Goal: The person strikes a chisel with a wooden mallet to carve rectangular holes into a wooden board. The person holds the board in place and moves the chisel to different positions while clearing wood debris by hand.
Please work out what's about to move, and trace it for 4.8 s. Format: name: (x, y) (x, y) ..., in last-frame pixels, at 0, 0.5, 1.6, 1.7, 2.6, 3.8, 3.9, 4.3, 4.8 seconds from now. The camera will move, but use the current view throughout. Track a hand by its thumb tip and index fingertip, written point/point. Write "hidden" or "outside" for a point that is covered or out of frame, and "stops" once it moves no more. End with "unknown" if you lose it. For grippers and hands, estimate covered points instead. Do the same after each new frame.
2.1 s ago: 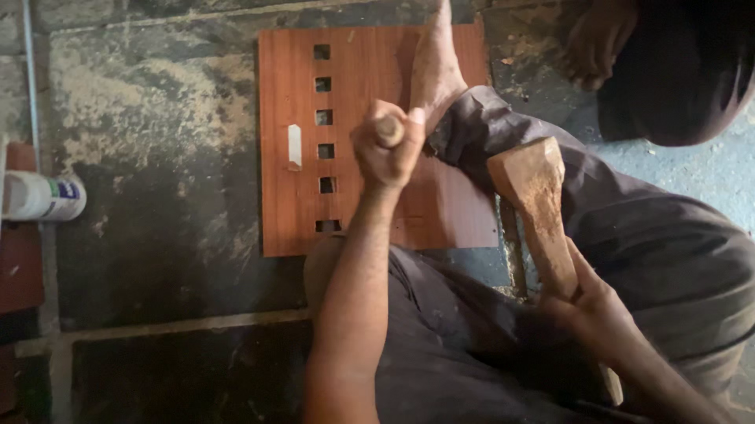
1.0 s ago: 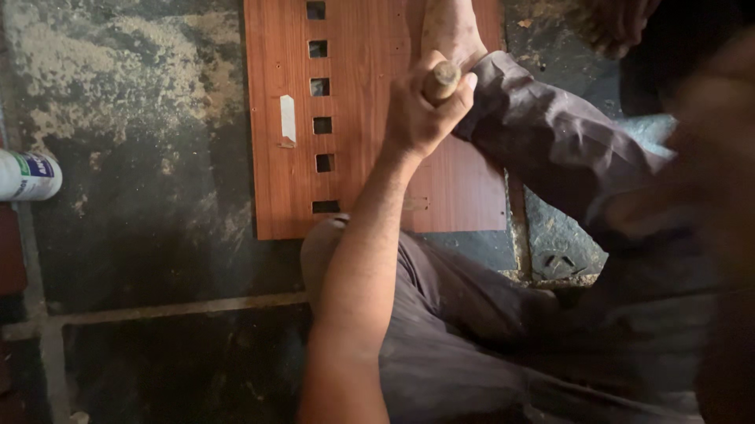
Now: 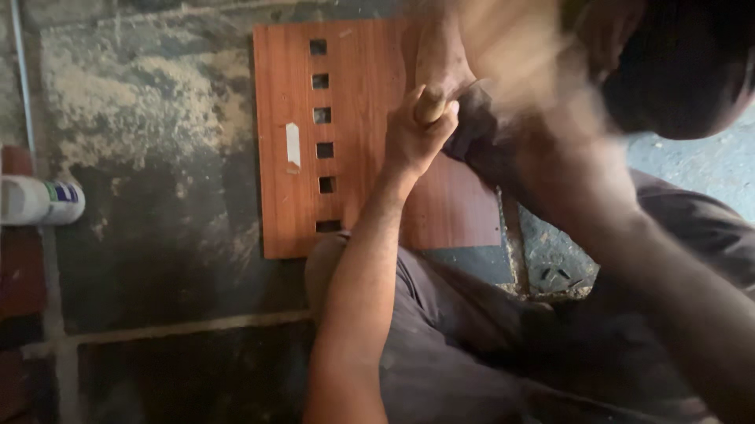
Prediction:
wooden-handled chisel: (429, 106) (379, 106) (427, 56) (426, 62) (435, 82) (441, 125) (441, 131) (438, 138) (391, 113)
wooden mallet: (519, 71) (553, 309) (534, 288) (530, 290) (521, 292) (679, 265) (694, 224) (595, 108) (523, 162)
left hand: (451, 111)/(436, 110) (406, 88)/(388, 107) (435, 38)/(432, 22) (458, 41)/(423, 59) (470, 73)/(451, 81) (472, 121)/(451, 126) (470, 130)/(451, 133) (466, 138)/(448, 140) (411, 96)/(405, 105)
right hand: (524, 133)/(531, 97) (543, 196)/(558, 136) (470, 247)/(481, 210) (469, 245)/(481, 210) (525, 313)/(542, 279) (591, 229)/(621, 189) (546, 201)/(569, 156) (541, 191)/(598, 164) (516, 228)/(550, 166)

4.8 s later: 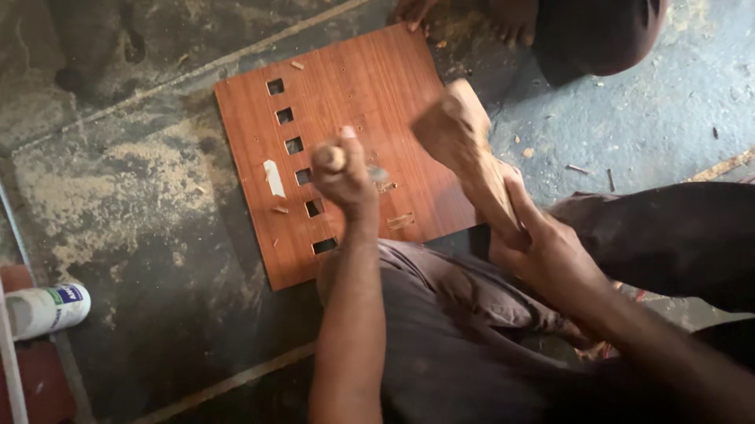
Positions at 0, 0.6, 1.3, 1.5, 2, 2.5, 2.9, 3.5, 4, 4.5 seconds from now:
wooden-handled chisel: (342, 163) (350, 122) (345, 127) (356, 130) (375, 127) (388, 148) (351, 150) (379, 145) (368, 142) (355, 140)
wooden mallet: (484, 177) (484, 242) (483, 239) (484, 242) (480, 228) (607, 121) (469, 148) (486, 129) (417, 168) (490, 139)
left hand: (356, 141)/(353, 151) (374, 97)/(352, 98) (376, 113)/(353, 108) (383, 109)/(371, 121) (402, 113)/(385, 123) (414, 133)/(396, 142) (376, 135)/(365, 143) (402, 128)/(388, 142) (408, 141)/(380, 130) (377, 122)/(370, 136)
right hand: (497, 243)/(511, 173) (477, 279)/(486, 224) (480, 282)/(491, 225) (481, 281)/(490, 225) (483, 282)/(501, 225) (477, 164)/(505, 133) (486, 234)/(505, 147) (503, 236)/(537, 129) (471, 221)/(453, 152) (501, 225)/(533, 142)

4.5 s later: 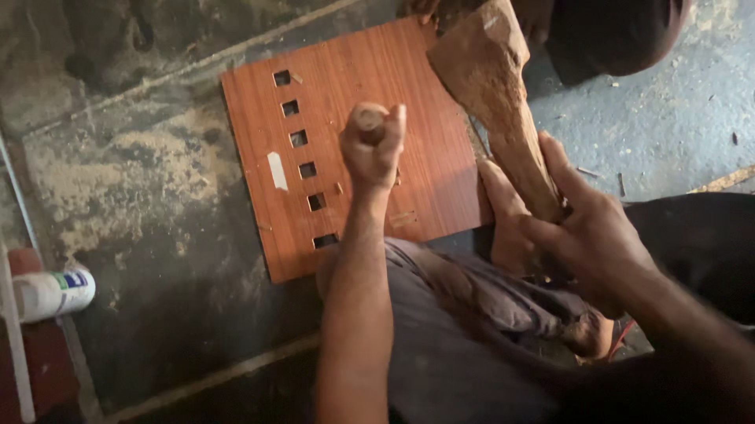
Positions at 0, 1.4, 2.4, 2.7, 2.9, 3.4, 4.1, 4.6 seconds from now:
wooden-handled chisel: (370, 126) (383, 115) (366, 111) (365, 120) (379, 115) (352, 129) (354, 142) (376, 147)
wooden mallet: (511, 130) (610, 91) (516, 103) (605, 80) (610, 69) (481, 110) (524, 110) (403, 120)
left hand: (394, 108)/(385, 122) (406, 98)/(392, 117) (393, 93)/(380, 117) (396, 102)/(383, 121) (404, 105)/(390, 123) (374, 110)/(358, 112) (361, 110)/(360, 129) (400, 122)/(388, 126)
right hand: (518, 219)/(556, 134) (505, 164)/(558, 62) (507, 195)/(556, 70) (525, 157)/(552, 120) (507, 111)/(526, 84) (500, 200)/(522, 106) (516, 213)/(573, 88) (456, 171)/(434, 102)

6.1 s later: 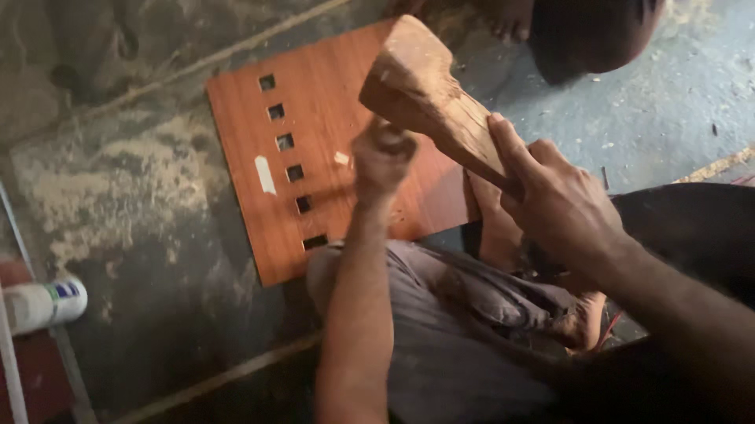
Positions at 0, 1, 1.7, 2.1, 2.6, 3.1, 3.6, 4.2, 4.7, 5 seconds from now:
wooden-handled chisel: (390, 140) hidden (347, 146) (386, 141) (340, 127) (376, 145) (389, 136) (398, 131) (388, 140) (385, 136)
wooden mallet: (460, 124) (384, 158) (432, 111) (502, 113) (476, 126) (492, 124) (495, 132) (612, 139) (478, 144) (503, 141)
left hand: (411, 131)/(401, 134) (377, 126)/(370, 141) (366, 120)/(361, 139) (409, 124)/(396, 139) (355, 114)/(341, 118) (395, 118)/(380, 126) (431, 140)/(400, 136) (432, 134)/(407, 130) (419, 129)/(398, 123) (422, 127)/(399, 132)
right hand: (506, 198)/(502, 121) (453, 184)/(403, 133) (478, 195)/(477, 94) (466, 168)/(523, 39) (507, 206)/(510, 119) (507, 212)/(529, 123) (512, 215)/(535, 122) (541, 178)/(575, 139) (500, 211)/(515, 124) (506, 211)/(536, 115)

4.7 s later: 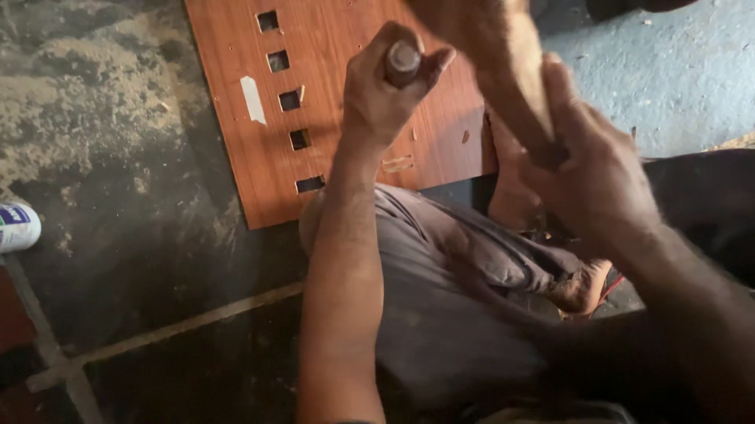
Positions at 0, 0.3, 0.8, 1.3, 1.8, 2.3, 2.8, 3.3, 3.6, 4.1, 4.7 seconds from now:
wooden-handled chisel: (402, 65) (402, 58) (408, 54) (388, 61) (374, 60) (357, 75) (334, 89) (380, 69) (402, 68) (407, 72) (395, 68)
wooden mallet: (513, 77) (544, 76) (550, 80) (661, 110) (645, 131) (481, 33) (478, 111) (528, 85) (672, 66) (480, 79) (545, 81)
left hand: (443, 53)/(417, 43) (449, 49)/(418, 54) (451, 53)/(425, 51) (433, 52)/(406, 63) (414, 49)/(390, 62) (389, 60)/(373, 75) (317, 47)/(324, 64) (422, 52)/(402, 72) (443, 57)/(417, 71) (444, 60)/(428, 34) (435, 55)/(408, 69)
right hand: (526, 160)/(564, 53) (533, 161)/(591, 44) (534, 160)/(595, 43) (560, 120)/(643, 17) (485, 108)/(498, 16) (476, 77)/outside (482, 190)/(505, 98) (514, 170)/(544, 101) (611, 153)/(635, 104) (501, 154)/(518, 73) (528, 162)/(587, 64)

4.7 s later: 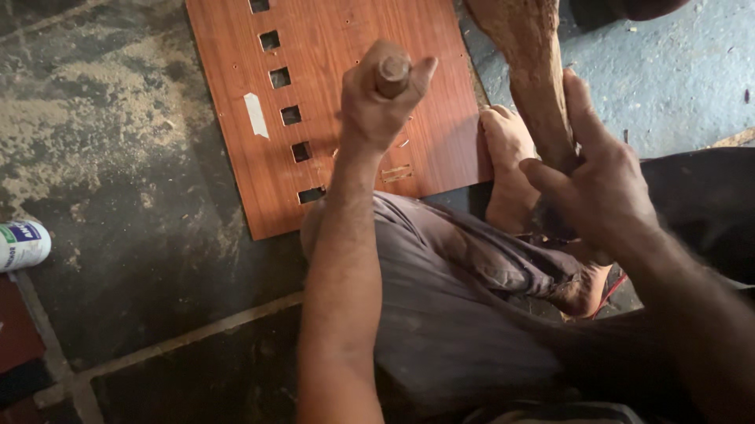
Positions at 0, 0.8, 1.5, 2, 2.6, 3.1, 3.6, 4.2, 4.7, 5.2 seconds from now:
wooden-handled chisel: (392, 77) (363, 72) (337, 59) (357, 63) (363, 80) (405, 79) (387, 96) (342, 44) (357, 30) (371, 39)
wooden mallet: (540, 88) (601, 47) (540, 67) (560, 67) (683, 96) (676, 125) (456, 76) (539, 55) (581, 56) (698, 104)
left hand: (432, 64)/(405, 77) (392, 61)/(377, 79) (353, 45)/(334, 32) (386, 40)/(369, 56) (398, 58)/(378, 66) (439, 69)/(413, 71) (404, 71)/(399, 73) (375, 8)/(346, 44) (400, 18)/(369, 39) (412, 27)/(385, 32)
right hand: (525, 168)/(582, 71) (471, 121)/(464, 31) (529, 161)/(586, 40) (528, 163)/(588, 28) (584, 125)/(591, 96) (595, 117)/(593, 97) (497, 165)/(510, 71) (520, 165)/(585, 62) (526, 145)/(588, 19) (550, 96)/(594, 17)

